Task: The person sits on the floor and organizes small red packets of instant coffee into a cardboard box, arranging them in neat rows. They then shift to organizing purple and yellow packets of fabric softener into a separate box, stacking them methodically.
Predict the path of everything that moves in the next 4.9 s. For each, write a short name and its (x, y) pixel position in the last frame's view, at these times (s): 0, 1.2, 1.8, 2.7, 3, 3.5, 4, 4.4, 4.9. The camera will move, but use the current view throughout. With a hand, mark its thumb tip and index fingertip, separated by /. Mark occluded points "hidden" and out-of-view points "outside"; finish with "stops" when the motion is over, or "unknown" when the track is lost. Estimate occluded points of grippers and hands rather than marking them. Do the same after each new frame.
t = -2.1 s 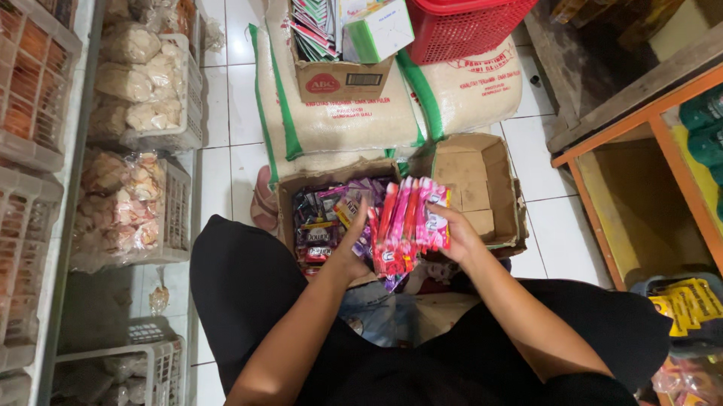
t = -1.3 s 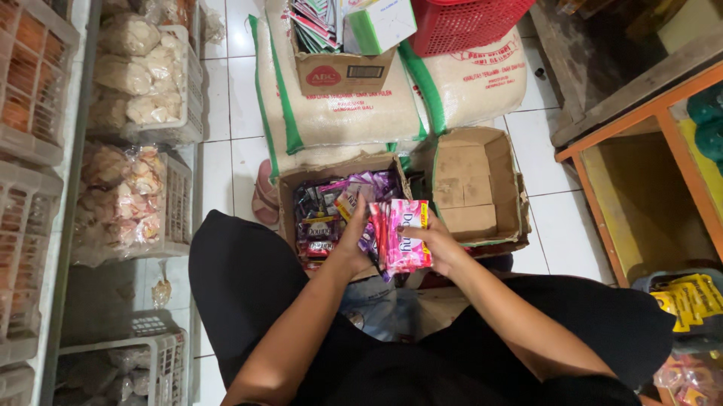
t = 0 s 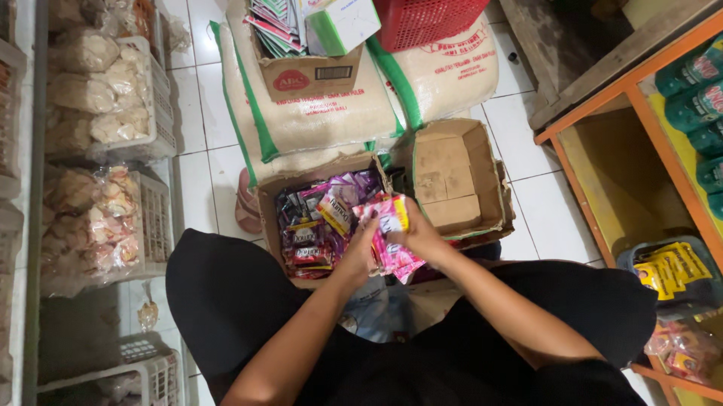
stack of pink and red Downy sachets: (390, 233) (362, 213) (346, 186) (409, 212) (446, 166) (426, 164) (429, 156) (429, 156) (435, 152)
left hand: (375, 218)/(387, 211) (340, 192)/(358, 187) (310, 191)/(316, 177) (403, 221)/(401, 206) (452, 260)/(454, 226) (452, 239)/(451, 236) (450, 236)/(452, 232) (454, 237)/(456, 228) (425, 274)/(420, 241)
right hand: (388, 237)/(390, 196) (386, 218)/(377, 205) (370, 178)/(337, 177) (418, 227)/(404, 207) (465, 178)/(452, 143) (453, 152)/(448, 130) (442, 164)/(441, 131) (438, 156)/(437, 132) (432, 165)/(426, 136)

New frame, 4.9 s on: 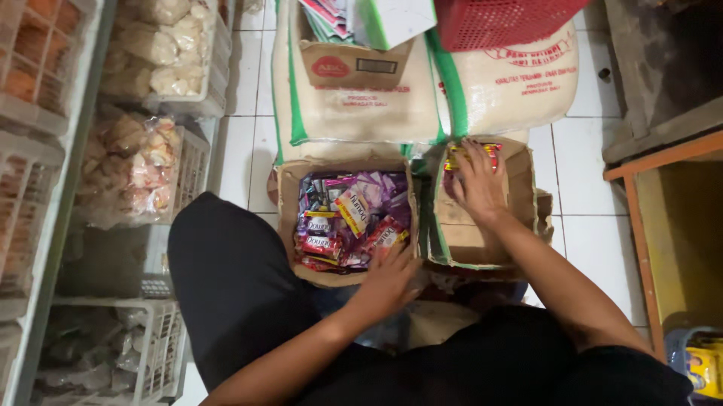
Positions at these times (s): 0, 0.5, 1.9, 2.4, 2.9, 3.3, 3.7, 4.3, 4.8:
stack of purple and black Downy sachets: hidden hidden (266, 200) (304, 208) (309, 216) (341, 224) (341, 220) (298, 220) (315, 223)
left hand: (415, 291)/(418, 257) (389, 284)/(377, 261) (239, 191)/(241, 182) (277, 191)/(283, 190) (313, 207)/(320, 197) (321, 209)/(320, 188) (325, 207)/(335, 194) (276, 196)/(309, 199) (297, 201)/(325, 199)
right hand: (455, 181)/(456, 149) (347, 224)/(317, 196) (322, 234)/(325, 225) (337, 185)/(336, 169) (317, 239)/(318, 218) (344, 243)/(347, 220) (333, 245)/(355, 202) (329, 254)/(340, 214) (328, 229)/(328, 193)

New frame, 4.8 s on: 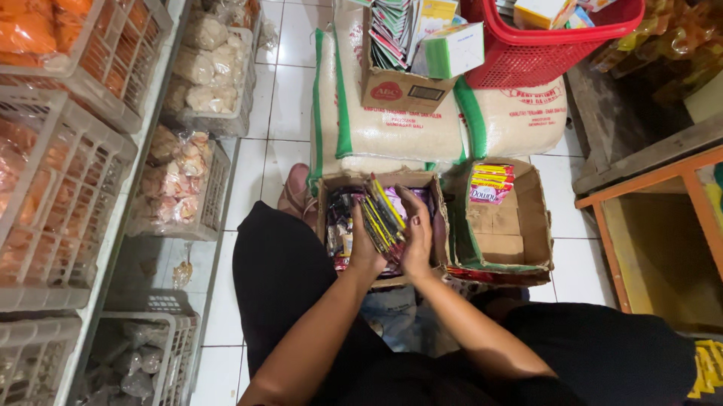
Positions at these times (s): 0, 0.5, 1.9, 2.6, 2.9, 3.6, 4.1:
stack of purple and black Downy sachets: (383, 219) (384, 212) (488, 200) (482, 196) stops
left hand: (357, 202)/(383, 201) (368, 208)/(377, 203) (417, 246)/(418, 243) (418, 267)/(405, 254) (407, 269)/(392, 256) (405, 272)/(390, 258) (401, 269)/(389, 258)
right hand: (414, 216)/(404, 189) (376, 238)/(385, 202) (493, 214)/(493, 186) (474, 214)/(490, 174) (479, 215)/(487, 178) stops

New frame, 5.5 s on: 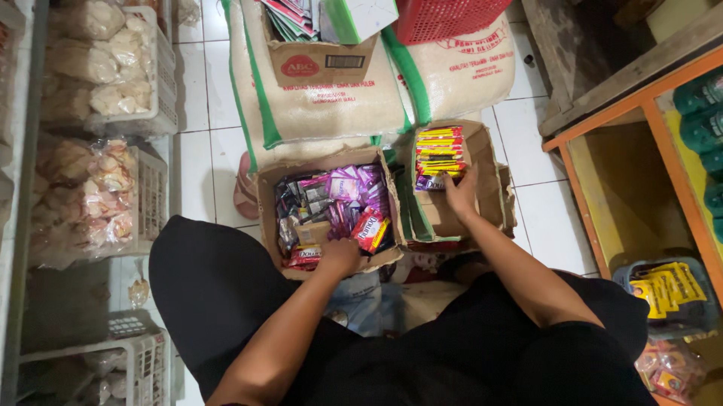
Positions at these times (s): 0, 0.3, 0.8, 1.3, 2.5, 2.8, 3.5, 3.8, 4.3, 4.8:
bunch of pink, black and white Downy sachets: hidden hidden hidden hidden (331, 201) (342, 201) (375, 231) (379, 234) (380, 224) (381, 224)
left hand: (369, 261)/(351, 248) (367, 258)/(352, 247) (370, 264)/(357, 254) (357, 260)/(353, 254) (361, 260)/(352, 254) (367, 250)/(349, 241) (375, 218)/(388, 215) (368, 219)/(385, 218) (355, 213)/(371, 208) (364, 215)/(378, 211)
right hand: (441, 172)/(474, 152) (440, 176)/(461, 155) (340, 224)/(351, 196) (331, 218)/(334, 190) (340, 224)/(328, 213) (351, 209)/(345, 193) (392, 222)/(384, 204) (397, 229)/(392, 208) (407, 213)/(402, 202) (404, 215)/(399, 203)

